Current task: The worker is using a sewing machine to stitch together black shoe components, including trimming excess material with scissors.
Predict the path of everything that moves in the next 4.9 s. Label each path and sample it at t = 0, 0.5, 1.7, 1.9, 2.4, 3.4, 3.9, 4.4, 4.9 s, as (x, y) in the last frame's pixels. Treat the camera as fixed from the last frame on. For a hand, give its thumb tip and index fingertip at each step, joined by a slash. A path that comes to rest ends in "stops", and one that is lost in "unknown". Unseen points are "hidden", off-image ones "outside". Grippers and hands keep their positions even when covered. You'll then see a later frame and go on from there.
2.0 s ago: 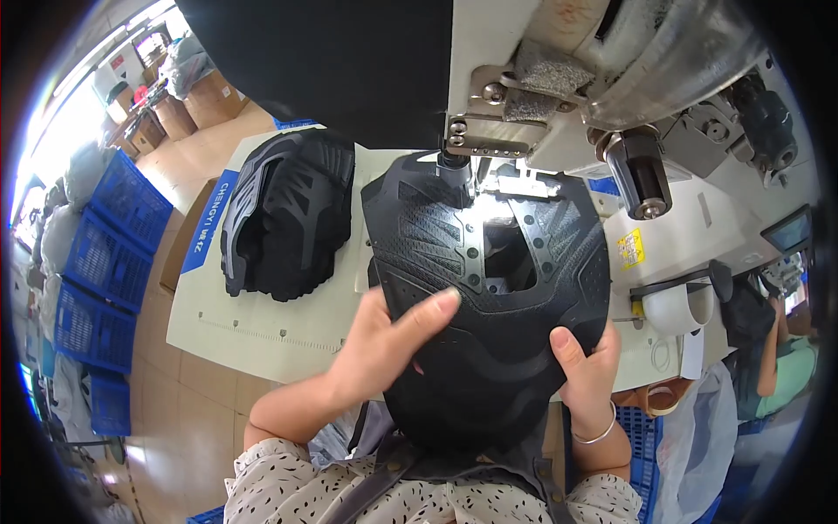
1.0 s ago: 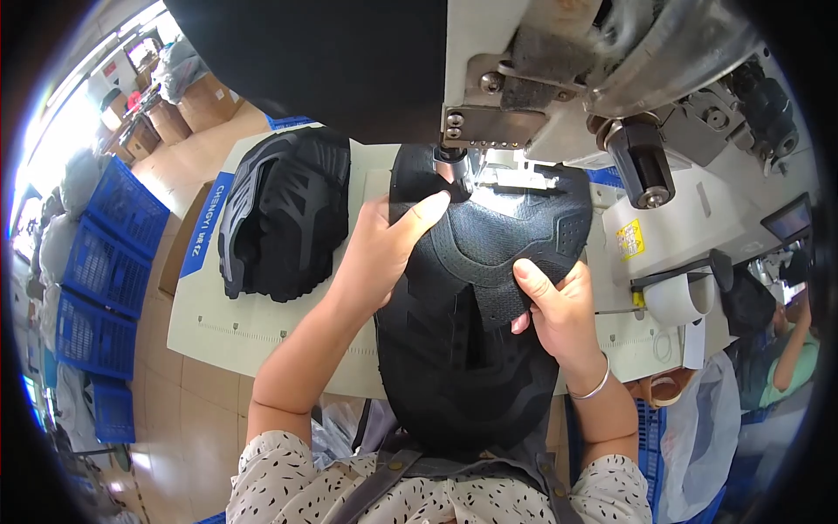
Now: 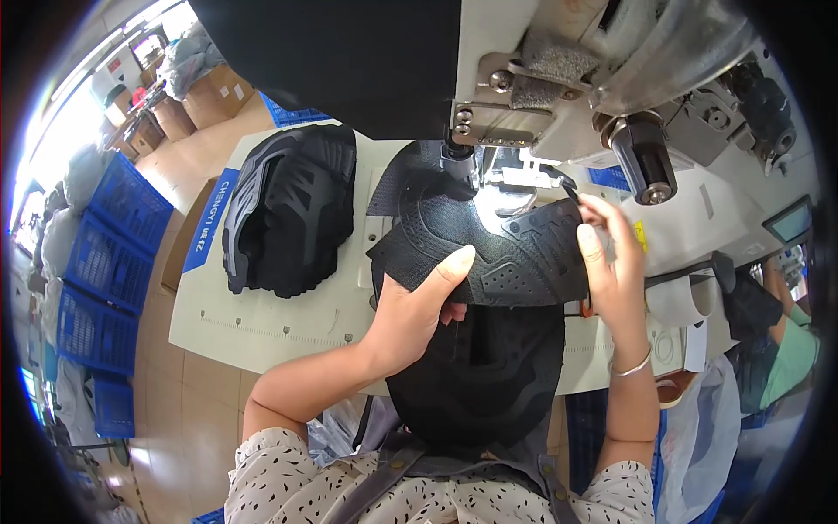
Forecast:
black shoe upper: (479, 238) (481, 236) (492, 237) (495, 246) (491, 270) (478, 198) (468, 186) (288, 207) (285, 206)
left hand: (462, 256)/(464, 266) (449, 227)/(449, 232) (438, 207)/(440, 211) (461, 241)/(467, 279) (460, 295)/(471, 298) (411, 229)/(392, 229) (380, 135)/(391, 134) (235, 185)/(232, 164) (232, 195)/(222, 172)
right hand: (586, 229)/(591, 205) (584, 220)/(583, 190) (577, 235)/(578, 203) (571, 255)/(574, 221) (557, 314)/(568, 273) (583, 228)/(576, 202) (574, 191)/(563, 176) (564, 242)/(553, 232) (544, 294)/(555, 255)

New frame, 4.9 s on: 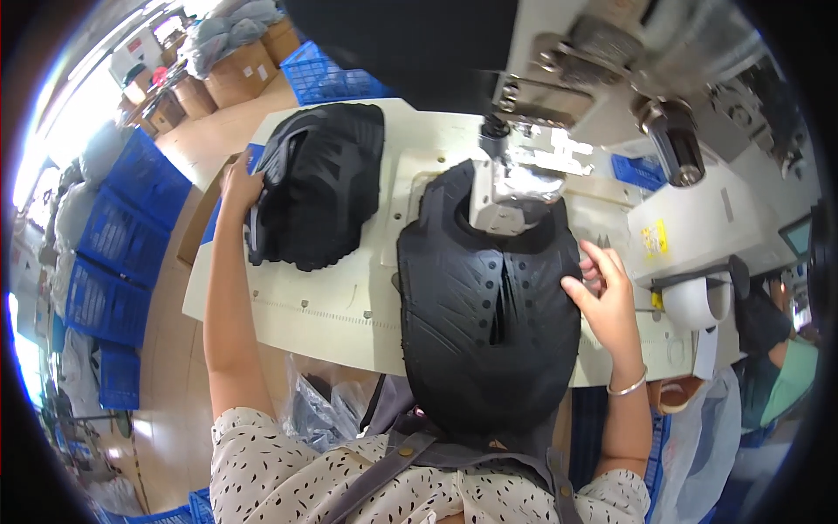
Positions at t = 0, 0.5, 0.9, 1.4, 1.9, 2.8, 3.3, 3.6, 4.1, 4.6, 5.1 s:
black shoe upper: (490, 312) (490, 312) (510, 308) (513, 312) (514, 265) (513, 267) (521, 261) (524, 246) (531, 219) (531, 215) (527, 224)
left hand: (264, 167)/(255, 144) (463, 294)/(429, 211) (458, 292)/(428, 213) (461, 297)/(488, 275) (461, 236)/(482, 194) (475, 244)/(496, 208) (488, 255)/(500, 247) (490, 251)/(497, 261) (495, 187)/(501, 190) (476, 189)/(484, 190) (517, 246)/(522, 262)
right hand: (570, 284)/(583, 247) (576, 258)/(581, 247) (590, 278)/(592, 257) (590, 257)/(565, 250) (600, 230)/(574, 222) (605, 238)/(586, 221) (601, 284)/(598, 254) (598, 274)/(594, 245) (592, 216)/(586, 199) (558, 250)/(547, 242) (533, 281)/(509, 292)

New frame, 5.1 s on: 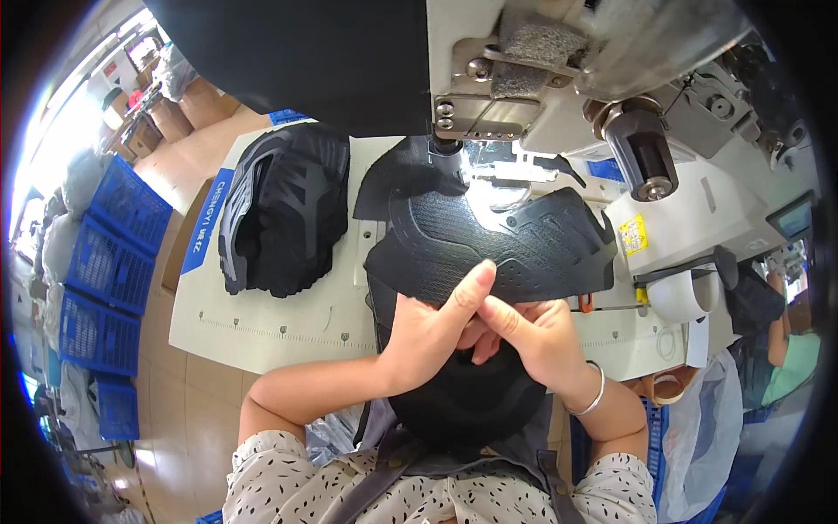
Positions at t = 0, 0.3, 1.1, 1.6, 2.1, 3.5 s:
black shoe upper: (484, 236) (476, 235) (480, 234) (476, 237) (475, 265) (473, 187)
left hand: (473, 263)/(481, 277) (466, 249)/(476, 259) (453, 225)/(455, 230) (443, 211)/(449, 229) (484, 294)/(492, 295) (385, 187)/(375, 202)
right hand: (494, 297)/(470, 309) (625, 271)/(617, 244) (579, 217)/(576, 182) (576, 232)/(573, 196) (559, 301)/(554, 264) (580, 212)/(579, 178)

